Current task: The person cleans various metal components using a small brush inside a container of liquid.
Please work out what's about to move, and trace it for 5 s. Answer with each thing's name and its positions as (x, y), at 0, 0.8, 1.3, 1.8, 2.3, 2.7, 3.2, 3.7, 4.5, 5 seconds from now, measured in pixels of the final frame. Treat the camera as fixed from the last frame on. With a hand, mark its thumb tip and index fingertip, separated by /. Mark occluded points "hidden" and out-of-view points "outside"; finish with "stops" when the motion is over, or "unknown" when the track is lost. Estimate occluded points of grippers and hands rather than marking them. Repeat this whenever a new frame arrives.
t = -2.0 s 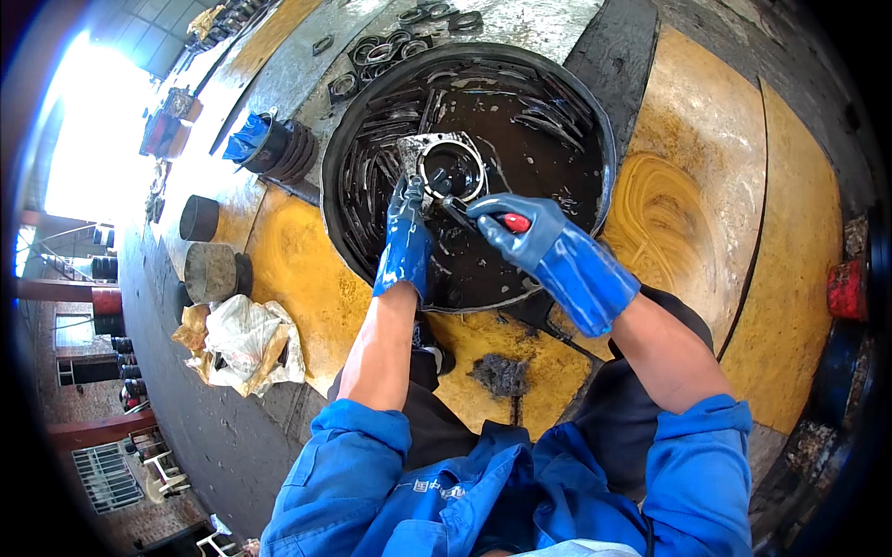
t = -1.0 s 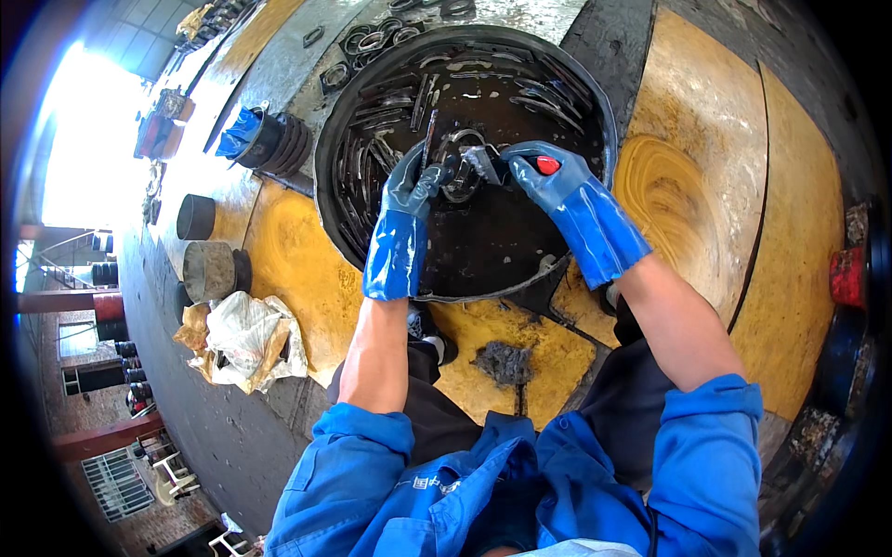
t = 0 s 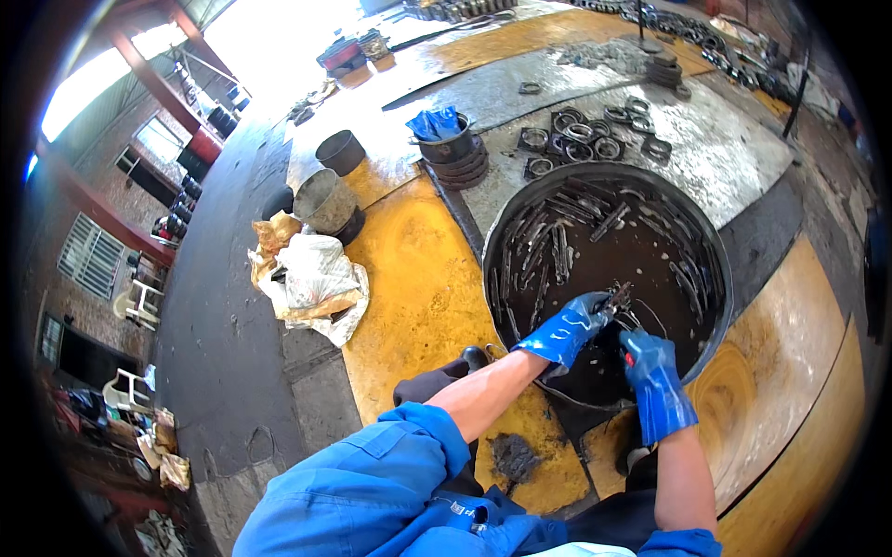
small brush with red-tipped handle: (623, 341) (631, 336) (639, 328) (637, 328) (648, 327) (642, 326) (619, 334) (594, 355) (596, 346) (630, 304)
square metal housing with round opening: (613, 306) (615, 317) (624, 306) (625, 315) (633, 320) (622, 317) (605, 325) (588, 323) (577, 324) (592, 300)
left hand: (616, 311)/(616, 301) (610, 325)/(610, 313) (625, 320)/(625, 299) (632, 295)/(621, 271) (632, 290)/(627, 289) (626, 311)/(626, 287) (623, 310)/(616, 307) (609, 302)/(598, 305) (586, 299)/(584, 305) (583, 292)/(588, 298)
right hand: (629, 353)/(624, 340) (621, 347)/(618, 340) (633, 338)/(635, 330) (626, 328)/(617, 330) (636, 322)/(624, 316) (638, 316)/(628, 313) (615, 336)/(607, 335) (603, 366)/(595, 357) (605, 361)/(595, 343) (629, 304)/(627, 299)

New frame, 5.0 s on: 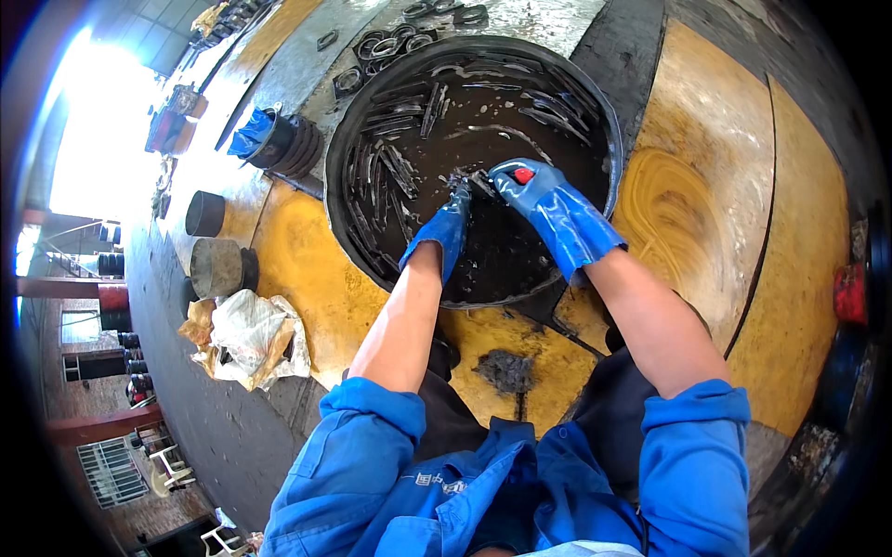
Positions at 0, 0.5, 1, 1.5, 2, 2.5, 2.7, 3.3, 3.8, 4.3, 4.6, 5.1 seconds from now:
small brush with red-tipped handle: (499, 178) (509, 235) (524, 195) (539, 162) (545, 176) (534, 196) (532, 196) (530, 214) (530, 209) (553, 160) (547, 160) (533, 196)
square metal housing with round opening: (468, 195) (479, 213) (494, 214) (495, 203) (475, 189) (495, 186) (496, 198) (495, 200) (487, 207) (497, 203) (478, 195) (458, 177)
left hand: (452, 194)/(466, 195) (472, 193)/(490, 205) (479, 186)/(487, 201) (450, 174)/(461, 189) (428, 185)/(440, 165) (455, 160)/(476, 152) (461, 167)/(483, 161) (475, 174)/(489, 175) (465, 172)/(487, 179) (457, 166)/(472, 168) (430, 168)/(458, 167) (432, 211)/(432, 214)
right hand: (496, 180)/(494, 175) (510, 243)/(501, 236) (519, 193)/(511, 191) (559, 145)/(549, 144) (556, 161)/(551, 160) (537, 194)/(530, 185) (529, 200)/(522, 189) (530, 220)/(518, 208) (527, 218)/(519, 209) (571, 159)/(563, 148) (563, 150)/(557, 144) (547, 186)/(540, 182)

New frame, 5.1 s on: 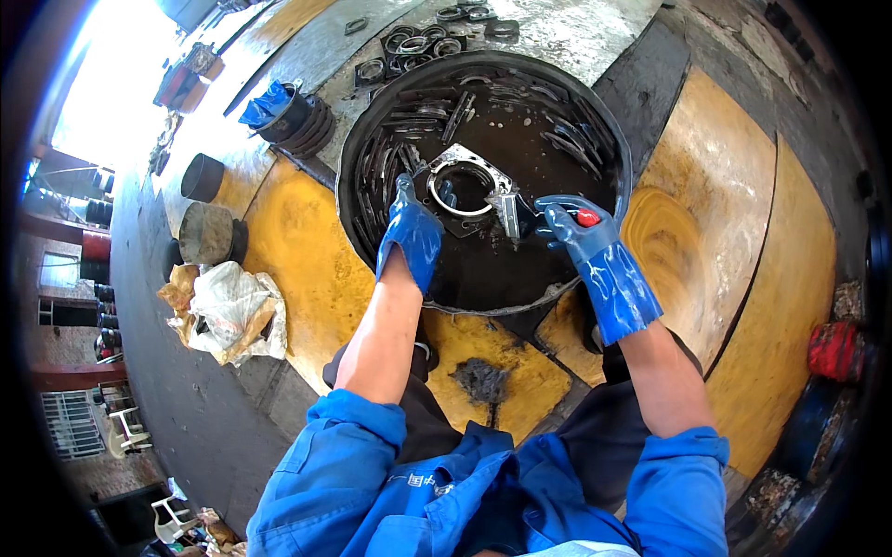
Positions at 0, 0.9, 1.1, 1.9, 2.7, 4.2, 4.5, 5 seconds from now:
small brush with red-tipped handle: (534, 216) (538, 182) (535, 191) (534, 184) (514, 208) (542, 202) (550, 182) (541, 180)
square metal housing with round opening: (463, 187) (477, 204) (463, 195) (460, 187) (484, 193) (450, 181) (441, 169) (446, 176)
left hand: (433, 217)/(431, 219) (411, 219)/(396, 216) (409, 180)/(432, 185) (398, 166)/(423, 160) (426, 170)/(446, 163) (395, 194)/(423, 193) (402, 187)/(428, 187) (410, 189)/(435, 189)
right hand: (549, 208)/(542, 203) (546, 178)/(540, 174) (545, 180)/(539, 177) (547, 179)/(541, 173) (515, 208)/(512, 199) (553, 195)/(548, 191) (562, 177)/(559, 171) (551, 179)/(550, 170)

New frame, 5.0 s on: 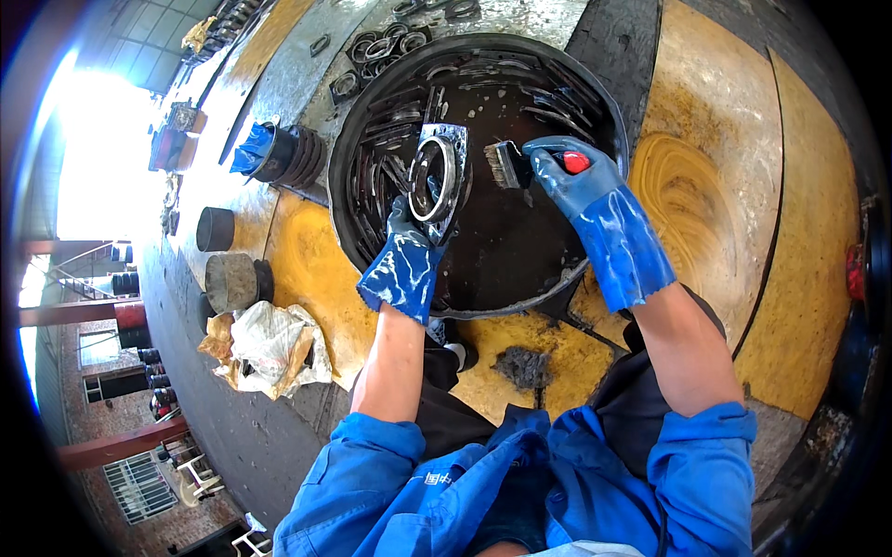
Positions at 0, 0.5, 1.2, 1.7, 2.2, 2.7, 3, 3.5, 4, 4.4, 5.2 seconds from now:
small brush with red-tipped handle: (527, 164) (524, 167) (561, 164) (558, 166) (556, 168) (553, 168) (547, 170) (531, 167) (521, 179) (523, 178) (516, 175)
square metal housing with round opening: (436, 178) (448, 186) (520, 175) (524, 167) (519, 176) (518, 177) (504, 170) (360, 32) (380, 42) stops
left hand: (403, 200)/(428, 194) (411, 201)/(437, 197) (464, 225)/(460, 210) (436, 222)/(432, 205) (445, 242)/(440, 228) (436, 248)/(435, 229) (443, 234)/(454, 205) (351, 93)/(371, 81) (496, 231)/(476, 207) (503, 242)/(493, 238) (522, 264)/(513, 250)

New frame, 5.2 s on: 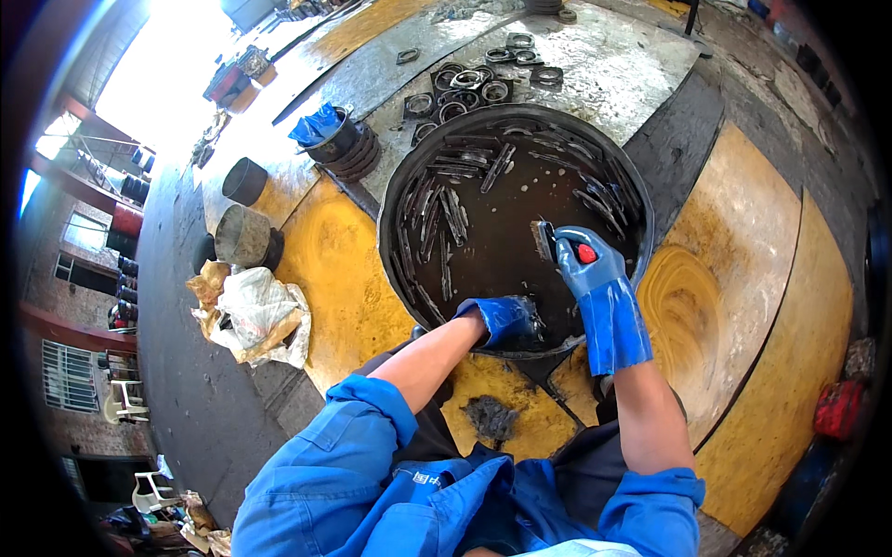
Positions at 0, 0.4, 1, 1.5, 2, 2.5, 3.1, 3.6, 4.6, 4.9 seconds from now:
small brush with red-tipped handle: (559, 245) (564, 241) (559, 241) (551, 243) (552, 254) (547, 265) (541, 283) (544, 302) (551, 298) (545, 290)
dark oily flat metal housing: hidden hidden hidden hidden (486, 282) (503, 255) (532, 272) (534, 268) (538, 270) (531, 271)
left hand: (529, 322)/(525, 308) (518, 275)/(504, 248) (450, 249)/(461, 263) (458, 266)/(472, 273) (491, 317)/(501, 309) (508, 278)/(496, 279) (530, 273)/(521, 278) (531, 274)/(525, 272) (533, 279)/(527, 273) (528, 308)/(526, 300)
right hand: (563, 244)/(563, 233) (567, 240)/(568, 230) (560, 241)/(562, 229) (550, 243)/(551, 230) (551, 251)/(553, 244) (548, 265)/(547, 280) (535, 292)/(532, 291) (549, 308)/(541, 294) (555, 301)/(549, 291) (544, 291)/(543, 283)

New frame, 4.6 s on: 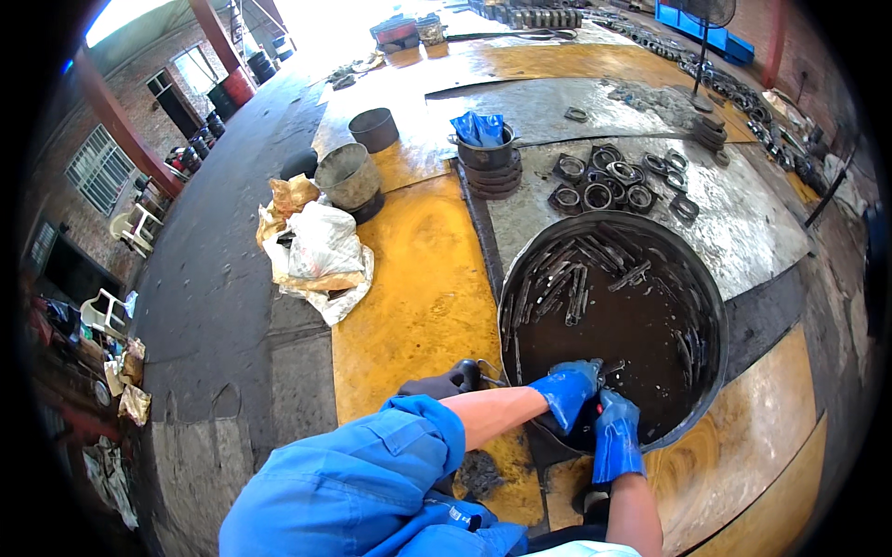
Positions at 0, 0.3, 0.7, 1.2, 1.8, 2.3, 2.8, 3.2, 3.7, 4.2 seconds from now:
small brush with red-tipped handle: (601, 404) (603, 396) (611, 390) (600, 394) (616, 385) (621, 387) (592, 404) (603, 396) (592, 388) (584, 381)
dark oily flat metal housing: (606, 376) (598, 373) (601, 369) (592, 374) (610, 363) (616, 367) (601, 362) (615, 372) (598, 365) (589, 360)
left hand: (599, 382)/(594, 373) (577, 402)/(578, 394) (578, 392)/(574, 387) (591, 370)/(588, 364) (612, 365)/(607, 352) (611, 373)/(608, 364) (601, 366)/(595, 354) (596, 393)/(613, 369) (595, 373)/(599, 358) (570, 382)/(578, 364)
right hand: (603, 409)/(602, 397) (601, 397)/(605, 389) (608, 390)/(605, 387) (591, 393)/(590, 390) (608, 387)/(610, 382) (615, 390)/(614, 387) (592, 407)/(590, 398) (593, 400)/(592, 386) (586, 393)/(585, 389) (580, 387)/(579, 386)

